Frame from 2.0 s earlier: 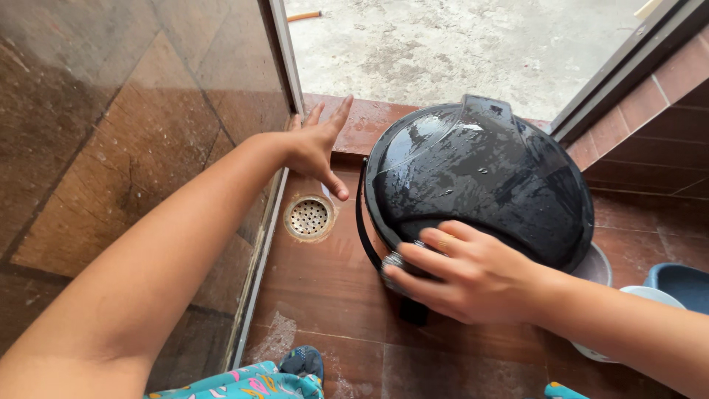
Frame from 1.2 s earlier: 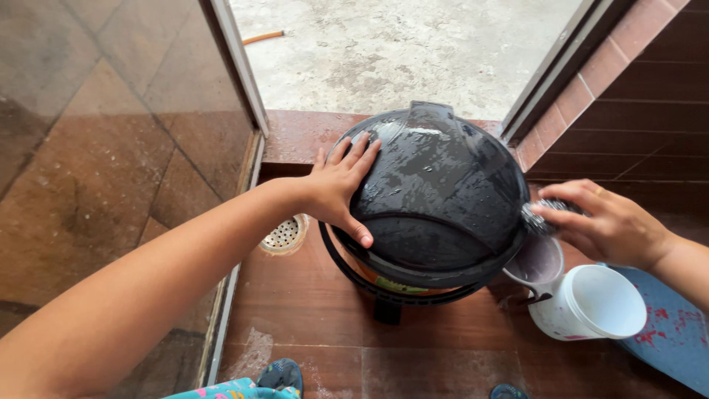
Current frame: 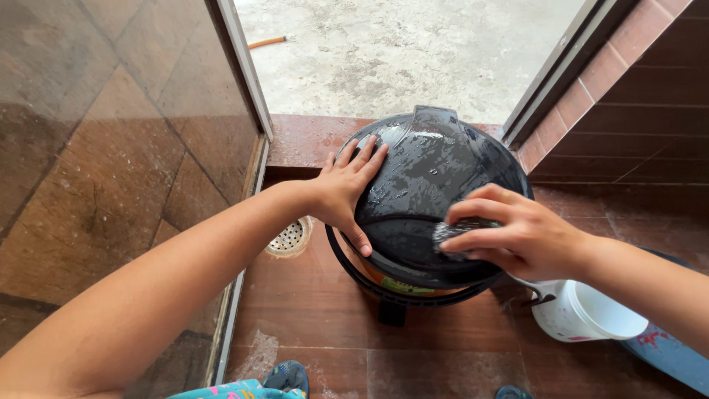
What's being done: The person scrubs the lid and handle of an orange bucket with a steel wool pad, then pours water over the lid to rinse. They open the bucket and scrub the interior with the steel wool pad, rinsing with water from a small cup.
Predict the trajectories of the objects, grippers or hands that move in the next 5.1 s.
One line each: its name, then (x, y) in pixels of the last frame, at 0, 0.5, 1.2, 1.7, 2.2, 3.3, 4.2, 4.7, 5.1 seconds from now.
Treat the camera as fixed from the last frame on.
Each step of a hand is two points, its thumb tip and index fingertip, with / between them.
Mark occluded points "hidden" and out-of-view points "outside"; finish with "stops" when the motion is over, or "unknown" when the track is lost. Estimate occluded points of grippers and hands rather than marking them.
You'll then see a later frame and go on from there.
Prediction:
orange pedal bucket with black lid and handle: (428, 213) (429, 210) (427, 202) (454, 215) (459, 213) (408, 219) (395, 224) (377, 212) (378, 216)
steel wool pad: (459, 236) (461, 144) (369, 118) (502, 114) (544, 180) (452, 142) (467, 103) (418, 177) (381, 156)
left hand: (361, 258)/(385, 145) (365, 257)/(379, 138) (372, 253)/(362, 129) (362, 225)/(337, 135) (434, 308)/(469, 218) (419, 210)/(403, 122) (397, 165)/(383, 113) (357, 125)/(350, 101) (338, 116)/(357, 95)
right hand: (469, 256)/(444, 250) (455, 155)/(438, 141) (373, 124)/(356, 116) (502, 119)/(502, 99) (542, 155)/(523, 168) (433, 132)/(447, 133) (454, 114)/(472, 83) (416, 187)/(424, 162) (382, 173)/(379, 143)

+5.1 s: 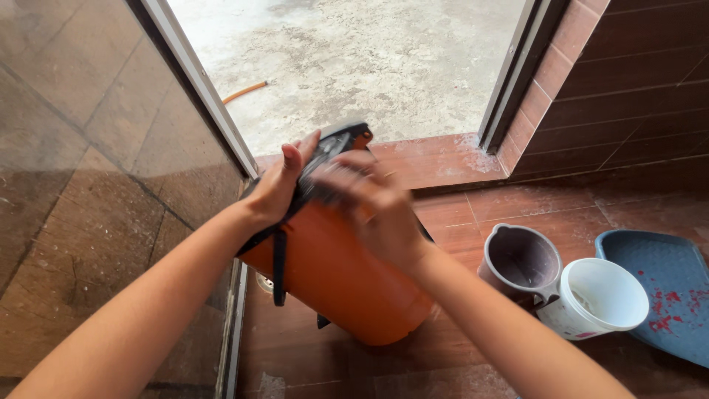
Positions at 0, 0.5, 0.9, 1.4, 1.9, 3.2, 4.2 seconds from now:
orange pedal bucket with black lid and handle: (332, 244) (340, 243) (355, 245) (343, 243) (361, 253) (332, 240) (329, 244)
steel wool pad: (330, 186) (310, 212) (393, 154) (345, 205) (467, 142) (408, 164) (397, 185)
left hand: (284, 158)/(314, 131) (258, 126)/(322, 133) (297, 149)/(339, 138) (293, 154)/(328, 132) (390, 248)/(386, 165) (367, 221)/(344, 149) (352, 222)/(347, 141)
right hand: (336, 202)/(323, 175) (335, 227)/(301, 221) (393, 171)/(378, 141) (374, 220)/(338, 203) (470, 141)/(473, 125) (400, 177)/(403, 152) (401, 201)/(399, 172)

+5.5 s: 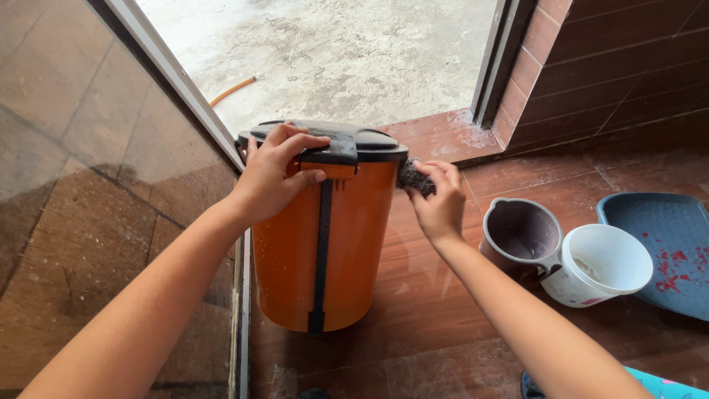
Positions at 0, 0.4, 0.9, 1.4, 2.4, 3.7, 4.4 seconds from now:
orange pedal bucket with black lid and handle: (321, 227) (323, 223) (320, 223) (325, 223) (357, 228) (355, 225) (360, 231)
steel wool pad: (413, 177) (371, 180) (378, 179) (424, 190) (440, 167) (387, 146) (448, 184)
left hand: (322, 174)/(325, 145) (321, 177)/(330, 146) (315, 177)/(323, 146) (317, 197)/(318, 160) (320, 206)/(311, 144) (324, 188)/(318, 132) (309, 220)/(324, 150)
right hand: (405, 186)/(414, 163) (381, 194)/(373, 182) (380, 192)/(382, 179) (409, 193)/(431, 167) (425, 169)/(428, 143) (406, 164)/(376, 135) (422, 190)/(445, 153)

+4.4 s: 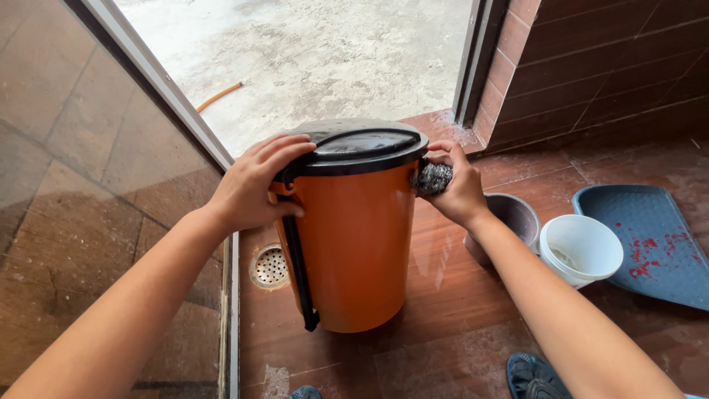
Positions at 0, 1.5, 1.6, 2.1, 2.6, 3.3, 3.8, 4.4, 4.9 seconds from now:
orange pedal bucket with black lid and handle: (349, 224) (346, 211) (345, 212) (344, 210) (346, 209) (347, 205) (330, 207) (332, 209) (349, 218)
steel wool pad: (433, 177) (355, 170) (363, 166) (354, 172) (433, 162) (419, 143) (375, 166) (427, 178) (446, 118)
left hand: (300, 214)/(312, 146) (338, 240)/(347, 157) (337, 240)/(346, 159) (330, 236)/(340, 156) (316, 231)/(329, 169) (340, 200)/(342, 148) (329, 197)/(324, 139) (333, 202)/(330, 141) (365, 203)/(377, 188)
right hand: (408, 184)/(430, 148) (343, 195)/(361, 168) (349, 186)/(364, 164) (352, 189)/(370, 164) (429, 142)/(442, 139) (405, 134)/(422, 119) (371, 178)/(379, 152) (434, 156)/(433, 163) (436, 109)/(461, 83)

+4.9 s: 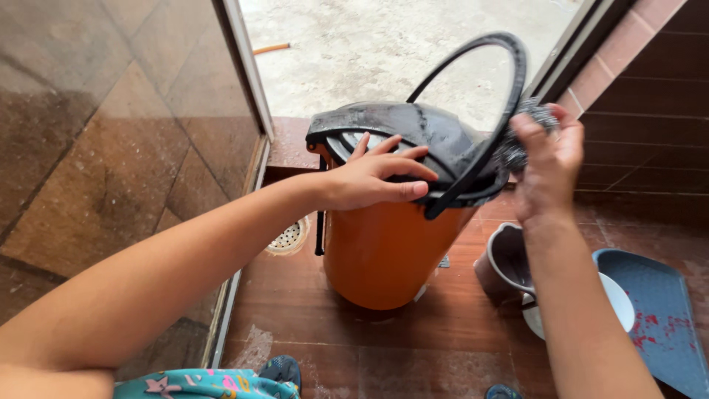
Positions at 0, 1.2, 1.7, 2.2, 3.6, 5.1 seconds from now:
orange pedal bucket with black lid and handle: (397, 202) (386, 205) (380, 204) (372, 197) (411, 199) (415, 201)
steel wool pad: (525, 133) (471, 165) (468, 164) (503, 119) (445, 51) (513, 69)
left hand: (423, 191)/(432, 182) (438, 159)/(441, 142) (437, 163)/(444, 144) (409, 127)/(405, 114) (367, 141)/(380, 106) (356, 128)/(382, 92)
right hand: (522, 121)/(551, 104) (449, 163)/(463, 135) (443, 167)/(457, 138) (479, 109)/(498, 80) (403, 91)/(427, 26) (489, 85)/(511, 51)

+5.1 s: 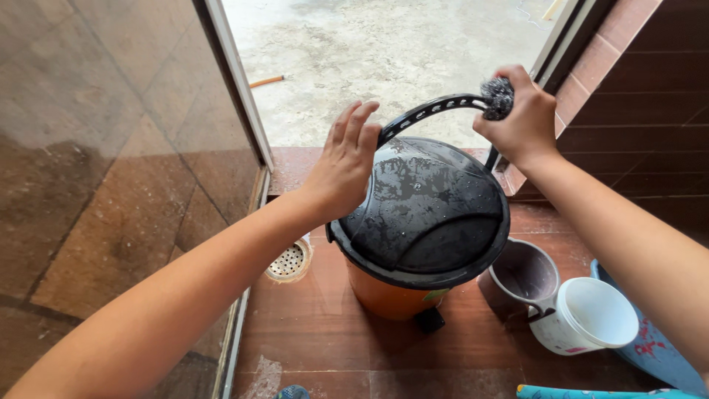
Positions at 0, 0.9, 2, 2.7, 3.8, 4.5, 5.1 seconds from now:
steel wool pad: (497, 98) (452, 92) (377, 129) (344, 178) (319, 196) (493, 150) (508, 326)
left hand: (353, 161)/(377, 127) (354, 167)/(377, 123) (380, 149)/(371, 83) (346, 198)/(338, 170) (306, 211)/(320, 182) (403, 211)/(398, 165) (384, 247)/(394, 195)
right hand: (477, 113)/(495, 82) (433, 110)/(436, 71) (376, 188)/(372, 77) (409, 159)/(396, 94) (462, 186)/(450, 118) (486, 174)/(479, 138) (515, 301)/(522, 280)

